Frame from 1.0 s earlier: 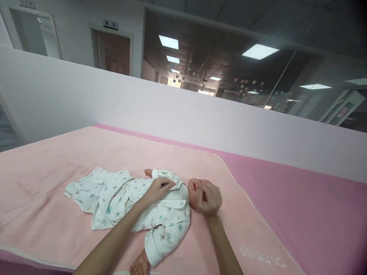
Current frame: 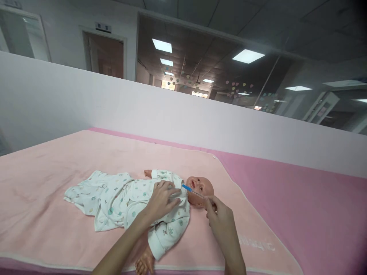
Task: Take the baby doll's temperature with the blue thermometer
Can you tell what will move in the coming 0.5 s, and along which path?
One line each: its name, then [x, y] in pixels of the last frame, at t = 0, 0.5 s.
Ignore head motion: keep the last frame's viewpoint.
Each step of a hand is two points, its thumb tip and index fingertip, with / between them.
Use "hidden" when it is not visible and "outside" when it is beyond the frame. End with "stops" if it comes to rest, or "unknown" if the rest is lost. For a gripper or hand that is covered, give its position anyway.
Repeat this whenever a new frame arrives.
blue-capped thermometer: [180, 196] [180, 224]
left hand: [180, 197]/[182, 192] [161, 224]/[164, 216]
right hand: [205, 197]/[203, 205] [201, 235]/[196, 237]

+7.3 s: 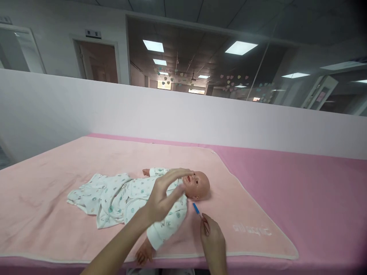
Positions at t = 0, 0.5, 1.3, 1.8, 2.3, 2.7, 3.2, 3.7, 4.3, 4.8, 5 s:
left hand: [184, 187]/[192, 176] [177, 184]/[180, 184] [178, 186]/[180, 184] [176, 185]/[181, 185] [175, 179]/[175, 187] [178, 190]/[179, 185] [175, 188]/[177, 188] [175, 188]/[178, 187] [173, 186]/[177, 186] [172, 186]/[178, 187] [161, 178]/[164, 180]
right hand: [203, 221]/[201, 215] [180, 192]/[174, 191] [180, 190]/[178, 185] [180, 189]/[176, 187] [181, 189]/[177, 187] [181, 189]/[177, 187] [179, 189]/[176, 186] [180, 189]/[176, 188] [180, 191]/[174, 190] stops

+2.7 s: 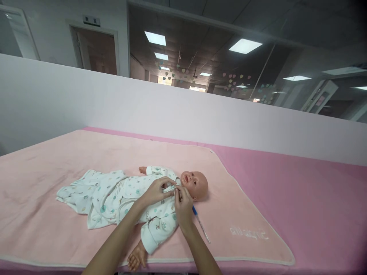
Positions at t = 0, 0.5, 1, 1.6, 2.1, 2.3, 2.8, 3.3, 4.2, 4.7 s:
left hand: [175, 191]/[177, 186] [172, 188]/[174, 188] [172, 188]/[175, 188] [170, 187]/[174, 186] [169, 186]/[175, 187] [158, 178]/[161, 180] [158, 191]/[159, 189] [157, 191]/[158, 190] [157, 191]/[158, 191] [156, 188]/[157, 190]
right hand: [178, 190]/[174, 187] [176, 190]/[173, 187] [177, 190]/[173, 189] [177, 192]/[171, 191] [177, 193]/[169, 191] [177, 193]/[170, 191] [162, 189]/[159, 189] stops

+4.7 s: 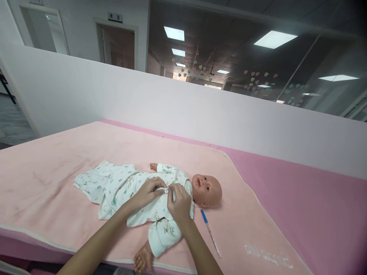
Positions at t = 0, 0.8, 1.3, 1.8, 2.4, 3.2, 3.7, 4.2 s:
blue-capped thermometer: [210, 233] [210, 233] [210, 233] [210, 233] [210, 233] [210, 233] [203, 241] [184, 263]
left hand: [166, 189]/[167, 191] [152, 199]/[155, 190] [150, 196]/[154, 192] [150, 194]/[154, 192] [147, 192]/[151, 189] [147, 198]/[153, 191] [154, 215]/[159, 200] [150, 231]/[163, 209]
right hand: [172, 190]/[168, 190] [158, 196]/[155, 189] [156, 193]/[156, 193] [158, 193]/[158, 194] [155, 195]/[155, 191] unknown

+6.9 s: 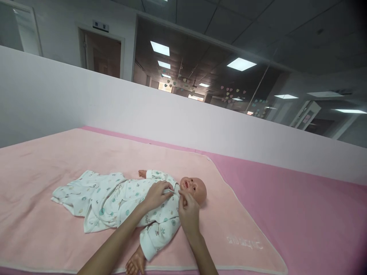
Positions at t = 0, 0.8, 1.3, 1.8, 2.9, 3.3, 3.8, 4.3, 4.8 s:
left hand: [172, 191]/[173, 192] [173, 186]/[173, 190] [159, 193]/[163, 192] [157, 194]/[159, 196] [157, 190]/[156, 195] [156, 196]/[157, 195] [151, 196]/[149, 195] [142, 197]/[141, 198] [141, 196]/[143, 197]
right hand: [183, 197]/[177, 194] [175, 193]/[172, 188] [173, 197]/[168, 191] [161, 197]/[157, 193] [160, 197]/[158, 193] [161, 195]/[158, 193] [161, 198]/[156, 195] [147, 199]/[145, 197] [148, 199]/[146, 198]

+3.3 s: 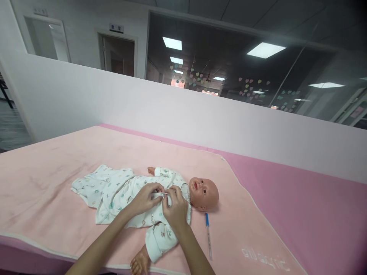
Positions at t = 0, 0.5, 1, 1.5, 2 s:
left hand: [162, 195]/[164, 195] [157, 196]/[156, 194] [148, 196]/[147, 197] stops
right hand: [168, 195]/[165, 192] [167, 198]/[163, 195] [153, 198]/[151, 196] stops

